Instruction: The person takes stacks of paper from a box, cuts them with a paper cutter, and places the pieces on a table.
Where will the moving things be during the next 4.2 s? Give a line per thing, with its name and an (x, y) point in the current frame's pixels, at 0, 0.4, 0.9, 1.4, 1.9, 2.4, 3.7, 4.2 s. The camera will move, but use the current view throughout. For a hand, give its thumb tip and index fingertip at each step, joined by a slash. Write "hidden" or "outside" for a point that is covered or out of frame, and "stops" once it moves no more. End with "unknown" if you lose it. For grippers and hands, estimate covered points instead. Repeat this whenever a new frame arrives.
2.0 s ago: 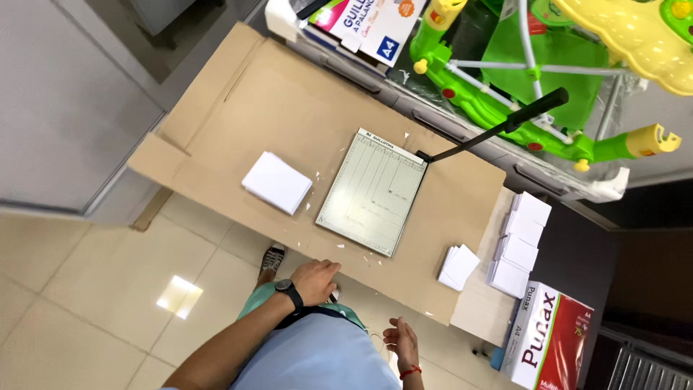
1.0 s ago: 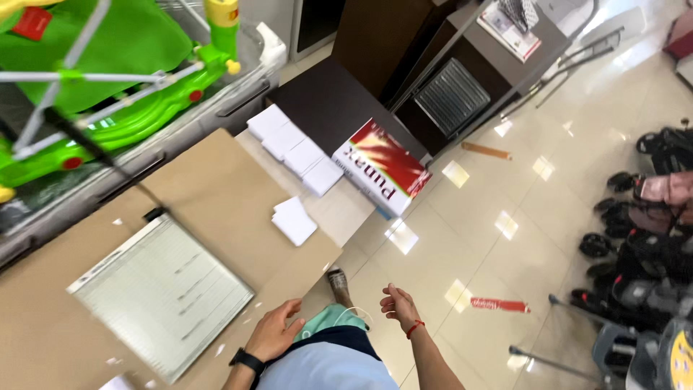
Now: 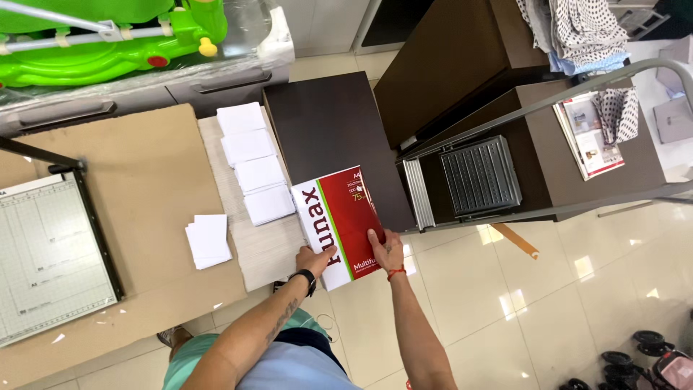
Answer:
red and white Punax paper ream: (339, 226) (343, 223) (354, 199) (300, 254) (93, 355) outside outside outside
left hand: (342, 248)/(318, 250) (345, 242)/(319, 247) (342, 207)/(329, 199) (258, 270)/(263, 250) outside outside outside outside
right hand: (366, 229)/(375, 230) (368, 220)/(378, 230) (384, 203)/(381, 205) (331, 261)/(325, 257) (104, 389)/(115, 354) outside outside outside

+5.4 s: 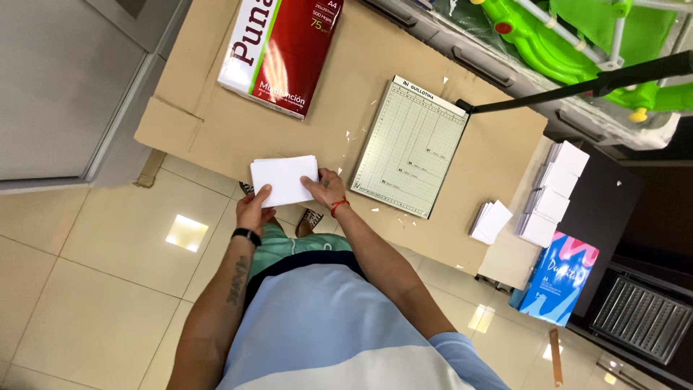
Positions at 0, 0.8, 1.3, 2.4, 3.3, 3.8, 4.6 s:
red and white Punax paper ream: (281, 48) (281, 48) (286, 49) (299, 99) stops
thick stack of white paper: (285, 180) (272, 157) (282, 53) (300, 113) (302, 118) stops
left hand: (272, 183)/(254, 195) (259, 159)/(253, 146) (261, 53)/(231, 28) (267, 105)/(240, 90) (254, 171)/(246, 161) (250, 172)/(247, 163) (260, 161)/(262, 152)
right hand: (303, 179)/(313, 176) (286, 153)/(290, 148) (295, 65)/(321, 70) (320, 131)/(342, 137) (309, 150)/(309, 135) (307, 146)/(314, 140) (315, 132)/(316, 132)

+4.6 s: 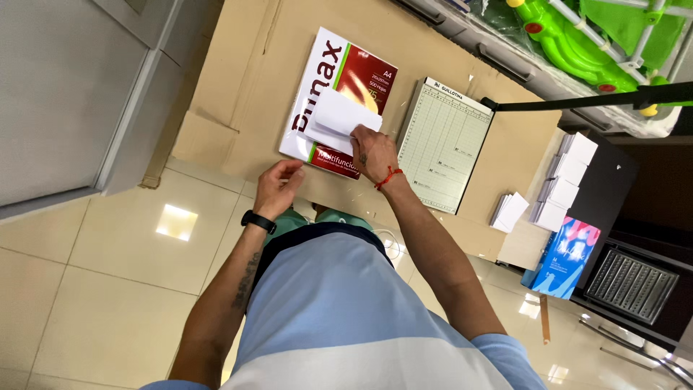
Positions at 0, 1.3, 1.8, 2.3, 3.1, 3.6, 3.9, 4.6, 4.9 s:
thin batch of white sheets: (346, 115) (463, 180) (456, 174) (454, 171) (462, 173) (468, 168) (466, 167) (450, 171) (465, 168)
left hand: (302, 172)/(301, 162) (446, 177)/(459, 173) (443, 172)/(453, 167) (442, 169)/(450, 163) (455, 166)/(456, 157) (452, 164)/(443, 152) (459, 180)/(453, 175) (438, 164)/(443, 164) (443, 169)/(442, 158)
right hand: (353, 139)/(354, 139) (477, 187)/(482, 178) (466, 178)/(465, 170) (464, 175)/(464, 168) (476, 179)/(474, 180) (474, 179)/(471, 182) (472, 180)/(468, 183) (457, 176)/(461, 170) (466, 174)/(466, 173)

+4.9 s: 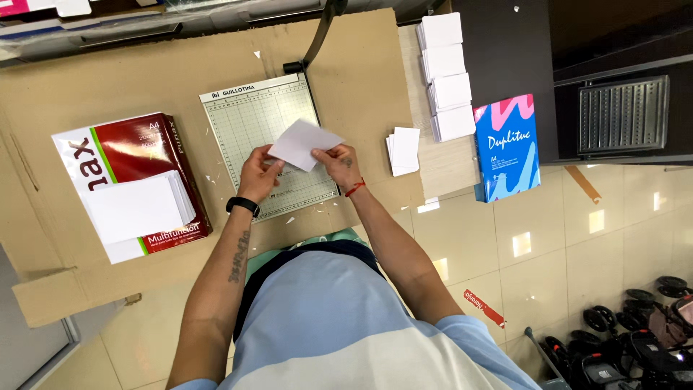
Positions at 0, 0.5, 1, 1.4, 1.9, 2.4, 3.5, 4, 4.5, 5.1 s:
thin batch of white sheets: (305, 144) (301, 157) (305, 109) (310, 110) (312, 112) (311, 114) (312, 109) (308, 107) (310, 109) (321, 111)
black paper cutter lever arm: (322, 30) (322, 30) (322, 30) (322, 30) (322, 30) (322, 30) (322, 30) (338, 121) (328, 148) (328, 143)
left hand: (282, 161)/(278, 150) (282, 161)/(283, 163) (282, 124)/(276, 101) (298, 129)/(295, 109) (301, 129)/(297, 109) (301, 131)/(297, 110) (305, 127)/(307, 105) stops
right hand: (309, 150)/(310, 148) (320, 155)/(323, 152) (326, 116)/(327, 117) (333, 118)/(332, 122) (334, 121)/(333, 126) (333, 123)/(332, 127) (367, 27)/(368, 6) (338, 147)/(363, 157) (336, 204)/(346, 218) (333, 207)/(353, 202)

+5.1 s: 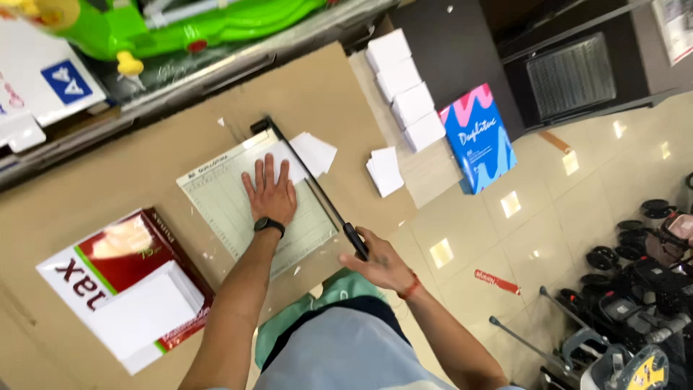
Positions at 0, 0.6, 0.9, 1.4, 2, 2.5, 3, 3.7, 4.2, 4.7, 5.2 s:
thin batch of white sheets: (302, 158) (301, 159) (298, 160) (301, 159) (348, 201) (378, 236) (324, 233) (273, 235) (285, 239) (391, 176) hidden
black paper cutter lever arm: (319, 190) (287, 79) (270, 103) stops
left hand: (290, 180)/(286, 159) (289, 176)/(278, 153) (296, 186)/(280, 164) (303, 168)/(293, 146) (334, 210)/(336, 187) (365, 240)/(375, 218) (312, 235)/(315, 230) (264, 240)/(265, 229) (273, 242)/(271, 230) (340, 229)/(336, 218) (380, 177)/(375, 146)
right hand: (343, 253)/(358, 239) (310, 128)/(300, 56) (317, 166)/(315, 153) (305, 160)/(309, 158) (372, 237)/(376, 252) (378, 240)/(374, 241) (341, 230)/(335, 227) (281, 231)/(275, 222) (294, 235)/(294, 229) (396, 184)/(397, 180) (403, 228)/(405, 229)

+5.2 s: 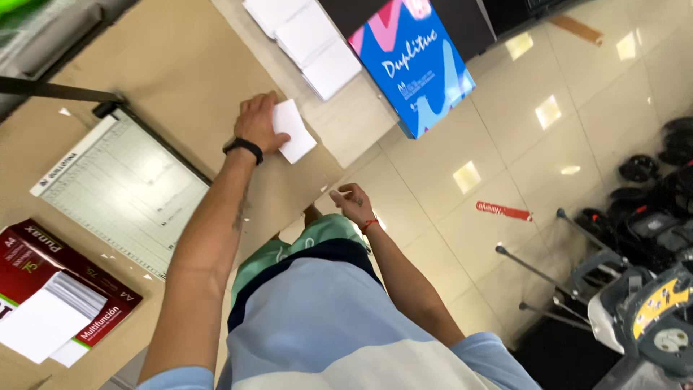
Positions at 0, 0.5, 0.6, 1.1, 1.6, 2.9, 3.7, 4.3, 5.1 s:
small pile of cut white paper pieces: (292, 130) (327, 183) (328, 192) (226, 207) (152, 227) (143, 228) (149, 225) (153, 220) (148, 229)
left hand: (288, 137)/(274, 98) (321, 196)/(307, 166) (324, 200)/(309, 172) (231, 219)/(211, 207) (152, 238)/(121, 228) (122, 246)/(121, 235) (148, 236)/(135, 224) (152, 234)/(141, 221) (141, 242)/(132, 228)
right hand: (329, 191)/(339, 189) (330, 191)/(329, 193) (333, 196)/(333, 198) (241, 208)/(232, 196) (164, 225)/(146, 212) (149, 218)/(140, 204) (141, 219)/(135, 211) (163, 222)/(133, 198) (158, 229)/(133, 220)

